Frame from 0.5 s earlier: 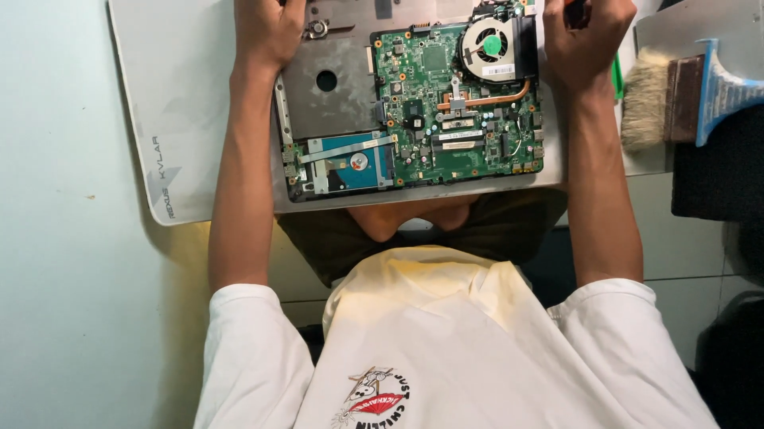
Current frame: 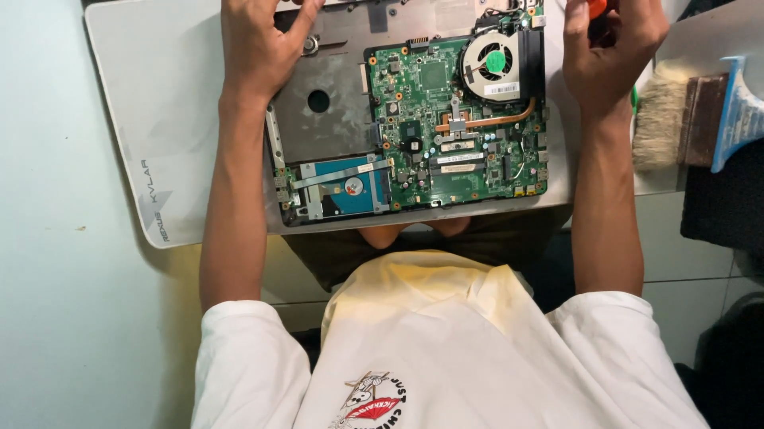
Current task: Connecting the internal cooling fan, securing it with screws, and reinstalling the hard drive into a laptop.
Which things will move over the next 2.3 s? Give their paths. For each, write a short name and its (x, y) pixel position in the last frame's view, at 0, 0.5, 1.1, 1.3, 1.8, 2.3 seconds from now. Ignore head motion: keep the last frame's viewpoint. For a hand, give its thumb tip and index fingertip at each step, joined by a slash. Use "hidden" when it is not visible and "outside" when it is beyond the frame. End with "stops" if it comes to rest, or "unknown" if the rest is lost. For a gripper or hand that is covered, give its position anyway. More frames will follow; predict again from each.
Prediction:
orange and black screwdriver: (598, 11) (595, 6) (589, 2) (596, 3) (603, 27) (612, 20)
right hand: outside outside outside outside (578, 5)/(593, 18) outside/(605, 32)

